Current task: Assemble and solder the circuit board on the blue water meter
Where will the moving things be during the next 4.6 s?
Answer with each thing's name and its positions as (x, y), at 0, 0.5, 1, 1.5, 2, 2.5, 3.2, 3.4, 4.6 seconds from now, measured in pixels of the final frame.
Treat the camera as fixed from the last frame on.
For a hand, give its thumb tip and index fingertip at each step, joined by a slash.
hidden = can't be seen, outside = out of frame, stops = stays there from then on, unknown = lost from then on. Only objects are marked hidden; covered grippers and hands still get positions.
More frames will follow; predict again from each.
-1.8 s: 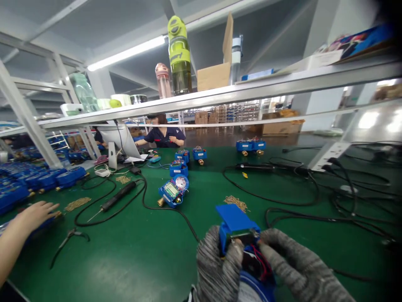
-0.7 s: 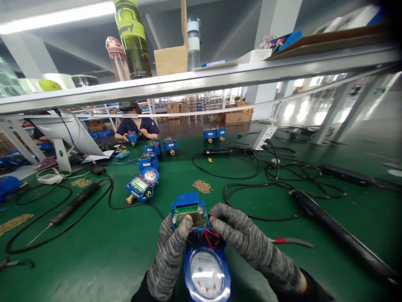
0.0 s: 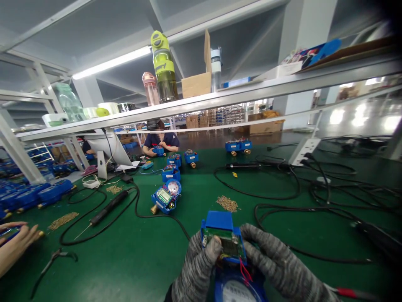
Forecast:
blue water meter body with dial: (237, 285) (241, 289) (244, 293) (241, 299) (242, 297) (245, 301) (247, 301) (249, 300) (246, 285)
LCD circuit board in blue holder: (222, 237) (223, 237) (216, 233) (213, 233) (219, 236) (221, 235) (218, 236) (220, 236) (214, 234)
left hand: (220, 236)/(233, 230) (219, 235)/(235, 234) (211, 232)/(221, 229) (217, 234)/(218, 231) (224, 237)/(220, 230) (228, 236)/(226, 231) (220, 241)/(219, 236) (228, 244)/(224, 245) (216, 238)/(222, 233)
right hand: (243, 245)/(238, 231) (234, 242)/(225, 233) (234, 242)/(230, 231) (248, 254)/(245, 243) (248, 258)/(244, 249) (253, 254)/(249, 254) (243, 240)/(244, 246) (239, 241)/(243, 248) (263, 263)/(255, 244)

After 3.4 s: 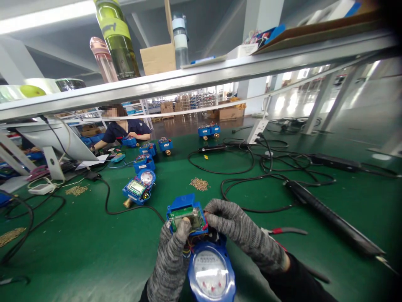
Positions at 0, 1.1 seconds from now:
blue water meter body with dial: (210, 265) (208, 253)
left hand: (192, 223)/(190, 224) (182, 219)/(189, 213)
right hand: (204, 217)/(207, 221) (223, 229)/(218, 215)

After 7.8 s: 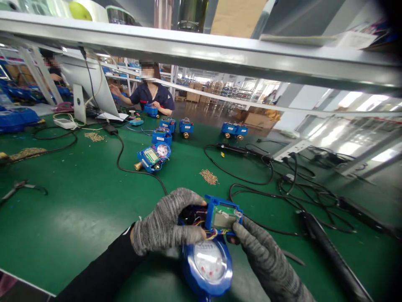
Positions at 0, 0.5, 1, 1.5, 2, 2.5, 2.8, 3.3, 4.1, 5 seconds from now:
LCD circuit board in blue holder: (224, 217) (225, 209) (221, 215) (219, 212) (215, 215) (213, 212) stops
left hand: (207, 235)/(206, 209) (202, 233)/(202, 231) (211, 238)/(218, 225) (206, 226)/(210, 224) (202, 226)/(194, 223) (202, 228)/(192, 221) (197, 223)/(192, 220) (205, 225)/(201, 205) (201, 234)/(201, 199) (205, 230)/(206, 202)
right hand: (240, 246)/(235, 232) (236, 236)/(231, 219) (232, 221)/(218, 218) (233, 230)/(227, 235) (235, 245)/(227, 229) (233, 242)/(223, 220) (232, 240)/(226, 225) (226, 219)/(226, 231) (224, 218)/(228, 230) (228, 218)/(228, 235)

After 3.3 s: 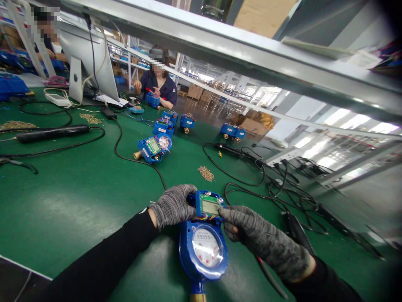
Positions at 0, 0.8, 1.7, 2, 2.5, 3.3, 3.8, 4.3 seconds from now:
blue water meter body with dial: (203, 245) (206, 244) (212, 246) (212, 246) (213, 244) (211, 246) (215, 245) (216, 247)
left hand: (205, 217)/(202, 199) (203, 225)/(204, 193) (206, 221)/(211, 196) (205, 214)/(211, 213) (202, 218)/(210, 220) (209, 216)/(208, 190) (201, 216)/(202, 213) (204, 223)/(207, 219)
right hand: (227, 213)/(224, 224) (226, 212)/(227, 223) (232, 212)/(228, 227) (235, 212)/(230, 227) (230, 211)/(226, 227) (233, 209)/(235, 231) (232, 208)/(233, 231) (236, 212)/(231, 230)

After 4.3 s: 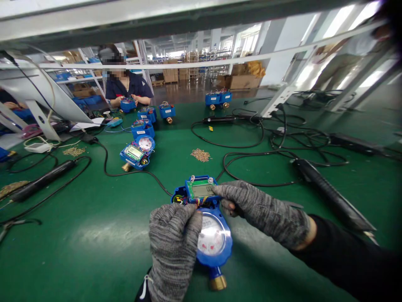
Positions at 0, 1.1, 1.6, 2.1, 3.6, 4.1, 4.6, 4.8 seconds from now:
left hand: (193, 214)/(194, 209) (193, 205)/(195, 206) (199, 205)/(202, 196) (189, 204)/(189, 203) (193, 206)/(195, 203) (191, 206)/(187, 195) (203, 201)/(198, 174) (203, 205)/(197, 176)

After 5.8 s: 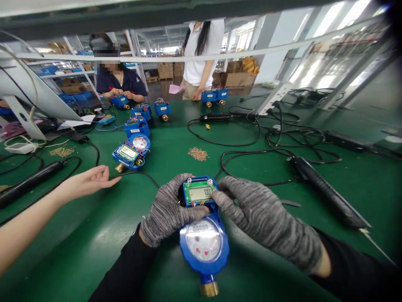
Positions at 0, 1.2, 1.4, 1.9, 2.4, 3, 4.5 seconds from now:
right hand: (215, 192)/(217, 191) (214, 205)/(208, 203) (213, 206)/(206, 205) (213, 209)/(206, 206) (216, 214)/(206, 209) (213, 211)/(205, 207) (186, 220)/(199, 176)

